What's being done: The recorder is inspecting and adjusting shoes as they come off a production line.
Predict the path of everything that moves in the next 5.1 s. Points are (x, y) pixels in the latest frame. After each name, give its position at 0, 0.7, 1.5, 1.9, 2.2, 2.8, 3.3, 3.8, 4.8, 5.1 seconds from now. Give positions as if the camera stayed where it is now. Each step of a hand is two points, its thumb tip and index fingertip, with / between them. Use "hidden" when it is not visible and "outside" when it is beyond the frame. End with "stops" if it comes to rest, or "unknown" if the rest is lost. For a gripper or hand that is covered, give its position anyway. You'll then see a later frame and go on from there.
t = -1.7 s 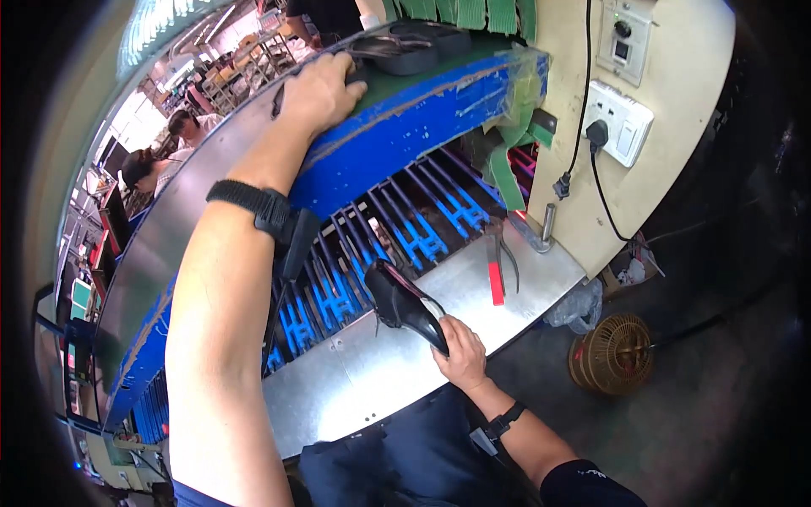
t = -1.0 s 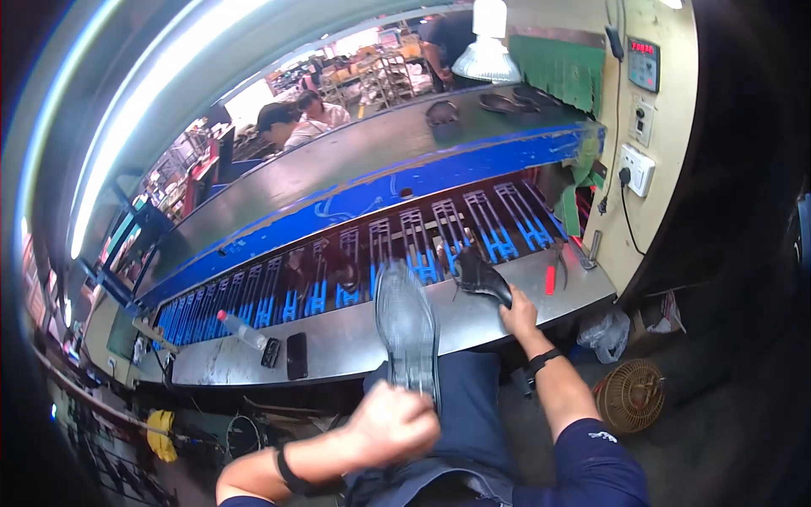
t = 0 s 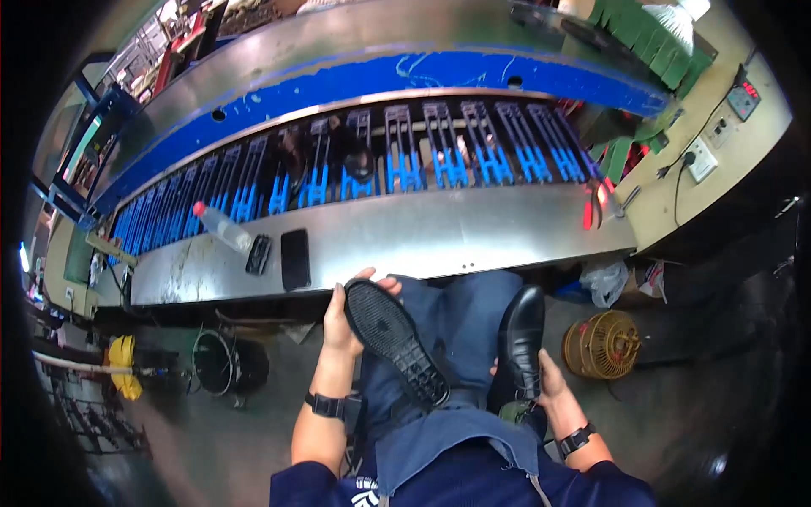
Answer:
black leather lace-up shoe: (520, 355) (481, 377) (476, 379) (480, 384) (483, 385) (493, 373) (523, 362) (513, 363) (424, 367) (423, 358)
black rubber shoe sole: (394, 342) (447, 342) (438, 349) (447, 353) (477, 338) (488, 319) (490, 330) (491, 322) (421, 290) (433, 291)
left hand: (334, 281)/(374, 271) (409, 321)/(477, 313) (416, 342)/(472, 320) (423, 349)/(477, 327) (470, 397)/(465, 336) (486, 370)/(478, 317) (505, 353)/(500, 298) (493, 348)/(492, 299) (396, 309)/(423, 301) (384, 295)/(421, 291)
right hand: (542, 347)/(507, 348) (513, 370)/(467, 357) (500, 365)/(463, 360) (503, 370)/(465, 365) (505, 370)/(468, 366) (511, 357)/(473, 354) (527, 329)/(487, 343) (524, 327)/(482, 351) (438, 352)/(448, 299) (449, 349)/(473, 307)

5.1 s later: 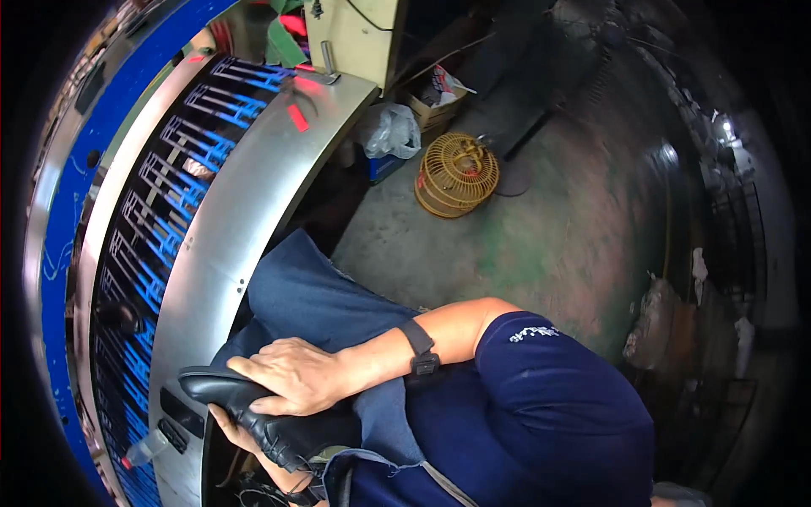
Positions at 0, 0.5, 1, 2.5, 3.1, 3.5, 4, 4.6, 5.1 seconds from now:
black leather lace-up shoe: (269, 421) (227, 382) (230, 352) (191, 368) (243, 399) (259, 370) (219, 415) (246, 416) (261, 374)
black rubber shoe sole: (215, 374) (249, 378) (285, 381) (244, 388) (297, 398) (285, 376) (218, 412) (211, 369) hidden
left hand: (207, 408)/(223, 368) (187, 360)/(207, 342) (279, 381)/(252, 371) (259, 394)/(219, 361) (336, 403)/(272, 369) (272, 387)/(196, 354) (248, 405)/(185, 398) (239, 411)/(219, 385) (256, 358)/(220, 346)
right hand: (263, 407)/(237, 360) (291, 404)/(248, 431) (241, 347)/(237, 319) (239, 365)/(223, 353) (275, 374)/(263, 370) (307, 331)/(268, 324) (294, 404)/(244, 352) (253, 404)/(221, 360) (248, 349)/(218, 314)

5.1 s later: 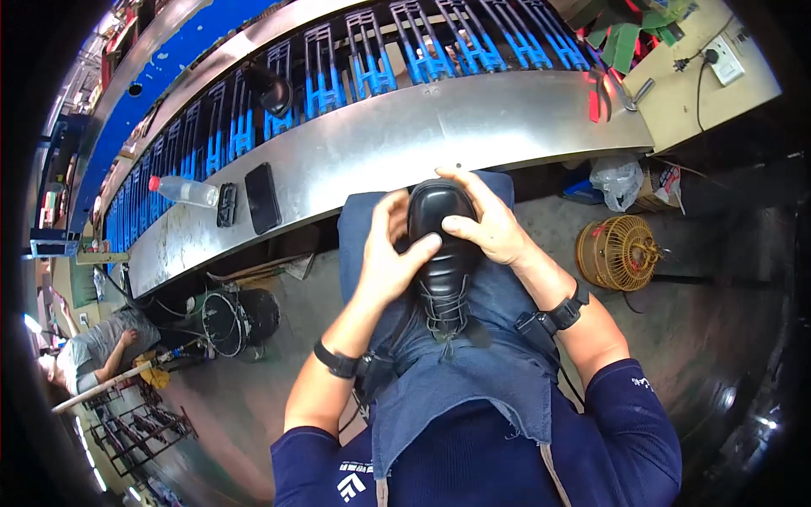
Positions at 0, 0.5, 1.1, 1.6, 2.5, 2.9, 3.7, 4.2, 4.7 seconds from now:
black leather lace-up shoe: (442, 257) (439, 244) (439, 249) (473, 258) (443, 139) (309, 75) stops
black rubber shoe sole: hidden hidden hidden (486, 226) (453, 174) hidden hidden hidden hidden
black leather lace-up shoe: hidden hidden hidden hidden hidden hidden (539, 71) (508, 127) (510, 283)
black rubber shoe sole: hidden hidden hidden hidden hidden hidden outside outside (389, 266)
left hand: (431, 237)/(403, 193) (435, 200)/(420, 175) (432, 202)/(413, 176) (410, 256)/(428, 257) (418, 148)/(420, 156) (314, 85)/(286, 80) outside (356, 49)/(336, 15) (372, 274)/(368, 262)
right hand: (444, 226)/(440, 172) (438, 203)/(437, 167) (439, 211)/(446, 180) (551, 265)/(530, 243) (543, 141)/(514, 145) (550, 47)/(554, 46) (561, 85)/(552, 85) (542, 157)/(556, 137) (507, 202)/(505, 177)

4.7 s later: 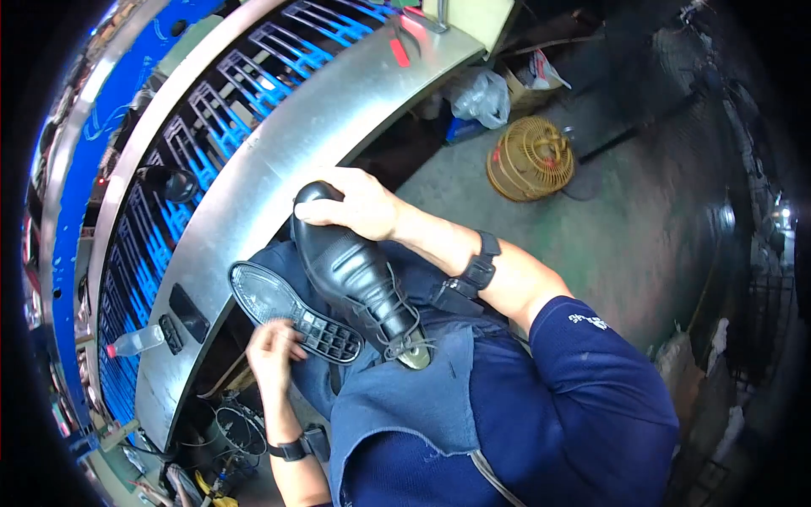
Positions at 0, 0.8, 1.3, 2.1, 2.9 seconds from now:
black leather lace-up shoe: (357, 276) (350, 263) (327, 356) (316, 369) (326, 363)
black rubber shoe sole: (294, 313) (265, 348) (248, 353) (246, 366) (258, 337)
left hand: (283, 329)/(278, 320) (169, 344)/(199, 297) (208, 341)/(259, 308) (216, 370)/(263, 322) (304, 386)/(245, 342)
right hand: (301, 214)/(295, 192) (361, 221)/(334, 260) (341, 340)/(321, 342) (344, 341)/(324, 344) (354, 330)/(345, 341)

